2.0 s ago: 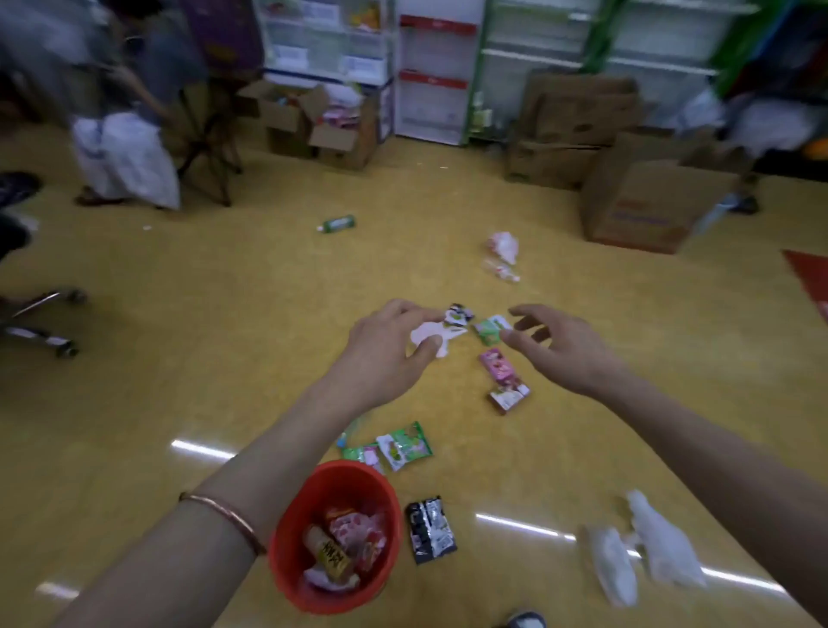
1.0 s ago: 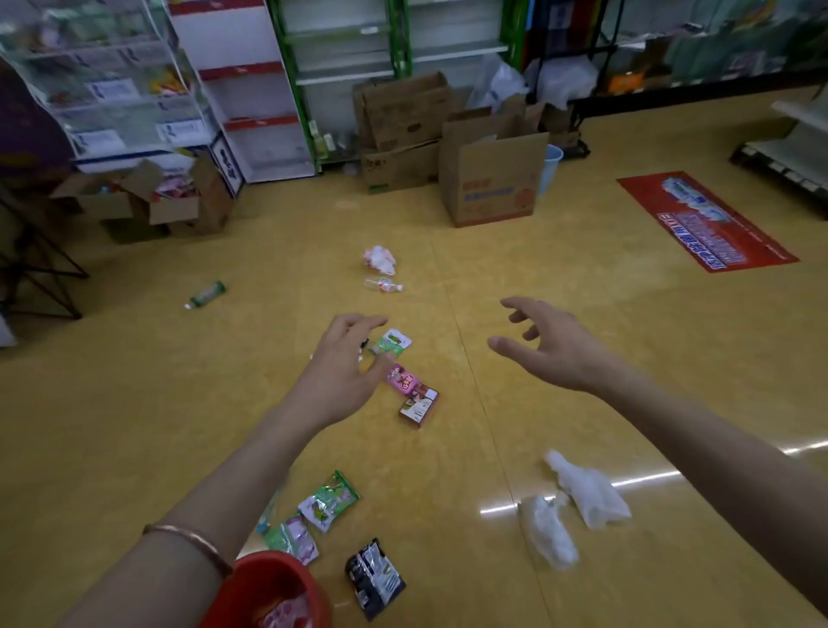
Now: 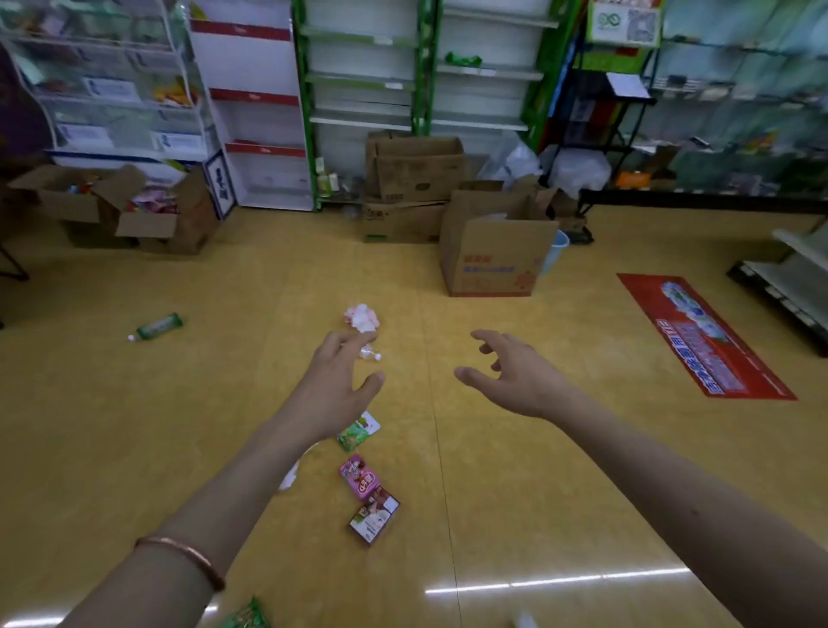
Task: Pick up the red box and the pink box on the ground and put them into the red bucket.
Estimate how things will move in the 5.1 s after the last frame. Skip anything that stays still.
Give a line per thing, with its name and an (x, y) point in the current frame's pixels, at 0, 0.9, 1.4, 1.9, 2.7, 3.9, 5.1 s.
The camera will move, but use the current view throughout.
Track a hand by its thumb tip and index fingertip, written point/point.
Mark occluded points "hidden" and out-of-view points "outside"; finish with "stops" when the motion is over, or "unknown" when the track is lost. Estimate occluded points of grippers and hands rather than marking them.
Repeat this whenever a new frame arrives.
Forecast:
left hand: (382, 367)/(378, 327) (233, 260)/(207, 250) (247, 365)/(198, 370) (293, 395)/(251, 409) (352, 416)/(320, 427) (346, 517)/(314, 515) (383, 530)/(352, 504)
right hand: (453, 366)/(470, 326) (269, 254)/(255, 249) (265, 328)/(230, 331) (282, 358)/(238, 365) (332, 391)/(302, 409) (330, 507)/(309, 522) (375, 465)/(349, 494)

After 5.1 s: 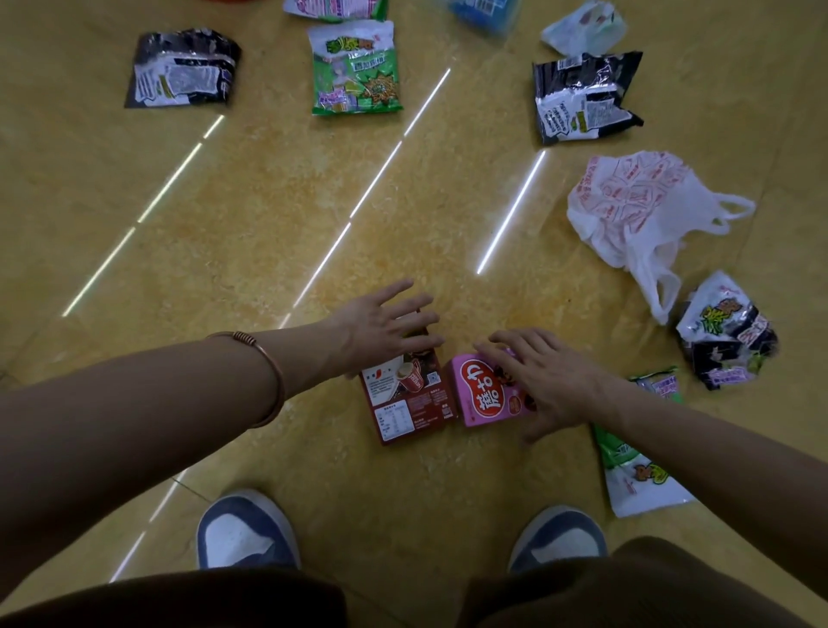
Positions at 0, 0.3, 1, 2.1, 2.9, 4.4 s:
red box: (405, 386) (405, 386) (404, 389) (399, 366) hidden hidden
pink box: (498, 386) (498, 386) (497, 383) (496, 368) hidden hidden
left hand: (352, 372)/(447, 327) (360, 366)/(443, 331) (358, 378)/(437, 337) (353, 382)/(403, 314) unknown
right hand: (511, 437)/(474, 333) (507, 420)/(478, 331) (504, 415)/(477, 332) (503, 399)/(480, 319) unknown

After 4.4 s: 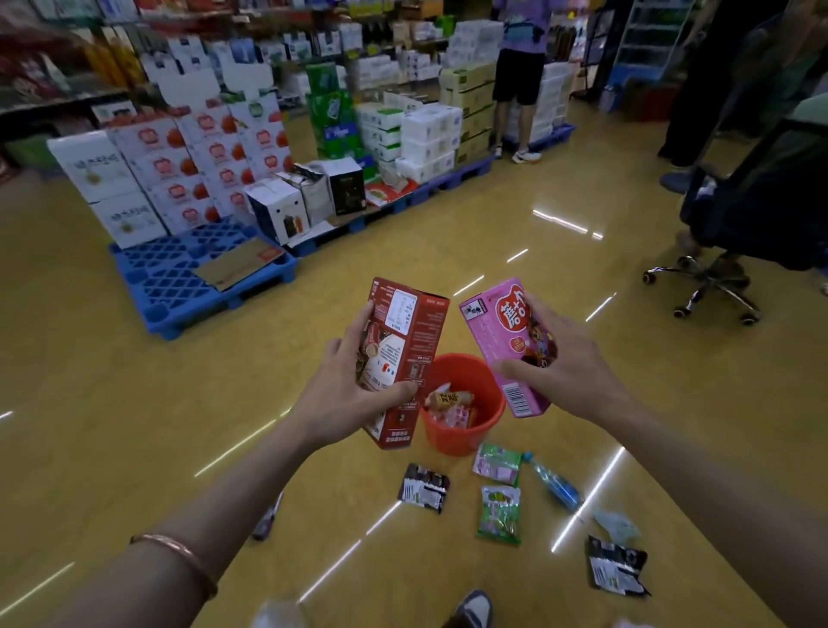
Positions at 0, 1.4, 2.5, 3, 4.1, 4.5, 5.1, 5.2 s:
red box: (402, 360) (436, 257) (470, 302) (459, 366) (460, 401) stops
pink box: (512, 346) (499, 278) (490, 334) (467, 393) (465, 435) stops
left hand: (416, 384)/(368, 296) (429, 245)/(439, 212) (459, 292)/(489, 277) (463, 357)/(476, 347) (445, 404)/(460, 406) (449, 388)/(465, 388) (485, 322)/(503, 332) (492, 314)/(511, 323)
right hand: (493, 363)/(526, 284) (469, 250)/(515, 242) (483, 301)/(514, 309) (467, 365)/(487, 382) (447, 420)/(465, 416) (455, 399)/(474, 404) (502, 354)/(524, 362) (510, 348)/(535, 356)

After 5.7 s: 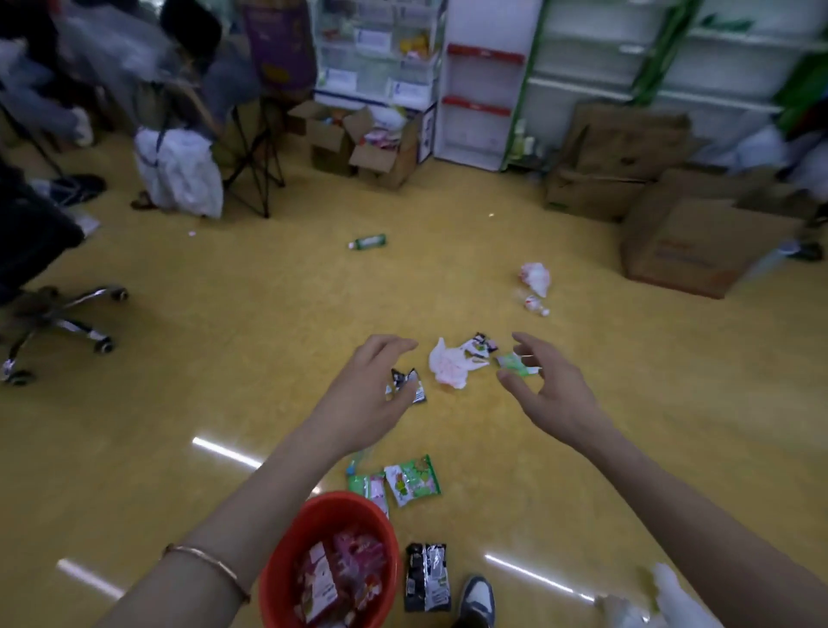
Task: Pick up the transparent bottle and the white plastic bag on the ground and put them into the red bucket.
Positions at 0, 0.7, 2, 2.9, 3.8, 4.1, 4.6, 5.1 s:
left hand: (416, 377)/(419, 339) (772, 312)/(762, 289) (800, 141)/(791, 120) (786, 85)/(778, 72) (662, 58)/(653, 56) (620, 66)/(607, 64) (595, 92)/(582, 92) (589, 135)/(576, 132)
right hand: (500, 371)/(510, 334) outside outside (821, 102)/(821, 90) (677, 65)/(668, 60) (631, 69)/(617, 66) (599, 91)/(580, 91) (584, 132)/(565, 134)

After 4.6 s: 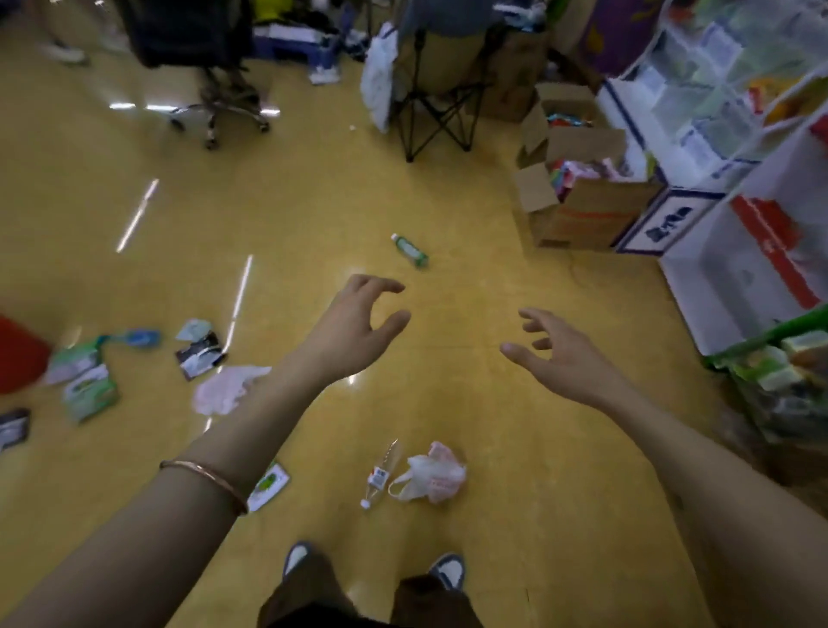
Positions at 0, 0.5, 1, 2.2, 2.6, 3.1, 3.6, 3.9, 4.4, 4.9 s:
transparent plastic bottle: (380, 474) (380, 474) (380, 474) (391, 463) (383, 462) (385, 421) (399, 322) (427, 250) (418, 213) (510, 199)
white plastic bag with red print: (432, 474) (432, 474) (432, 474) (445, 493) (444, 481) (447, 428) (504, 337) (537, 272) (538, 232) (592, 206)
left hand: (407, 309)/(404, 283) (363, 372)/(361, 339) (381, 415)/(376, 387) (392, 475)/(392, 438) (391, 468)/(389, 427) (400, 418)/(392, 367) (426, 321)/(408, 238) (460, 260)/(447, 120) (456, 222)/(435, 65) (540, 198)/(527, 27)
right hand: (499, 340)/(518, 305) (424, 372)/(434, 341) (418, 422)/(429, 393) (441, 489)/(434, 469) (451, 472)/(446, 460) (458, 419)/(457, 398) (514, 322)/(521, 298) (550, 246)/(560, 246) (552, 199)/(565, 168) (601, 177)/(614, 141)

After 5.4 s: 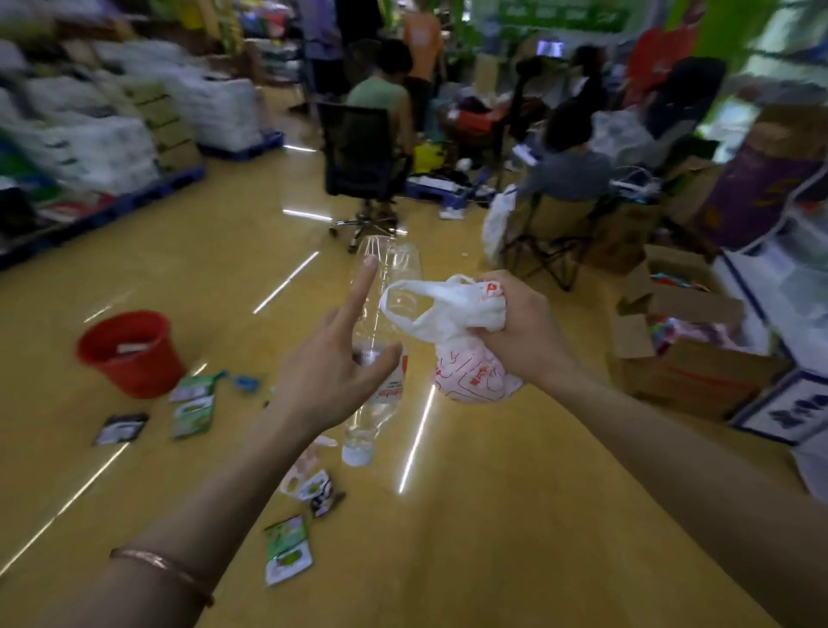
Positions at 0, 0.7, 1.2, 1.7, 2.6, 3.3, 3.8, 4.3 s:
transparent plastic bottle: (378, 347) outside outside outside outside outside outside outside
white plastic bag with red print: (463, 337) outside outside outside outside outside (23, 161) (53, 181)
left hand: (404, 341)/(369, 250) outside outside outside outside outside outside outside
right hand: (463, 314)/(469, 291) outside outside outside outside outside (20, 151)/(31, 146) (52, 174)/(71, 169)

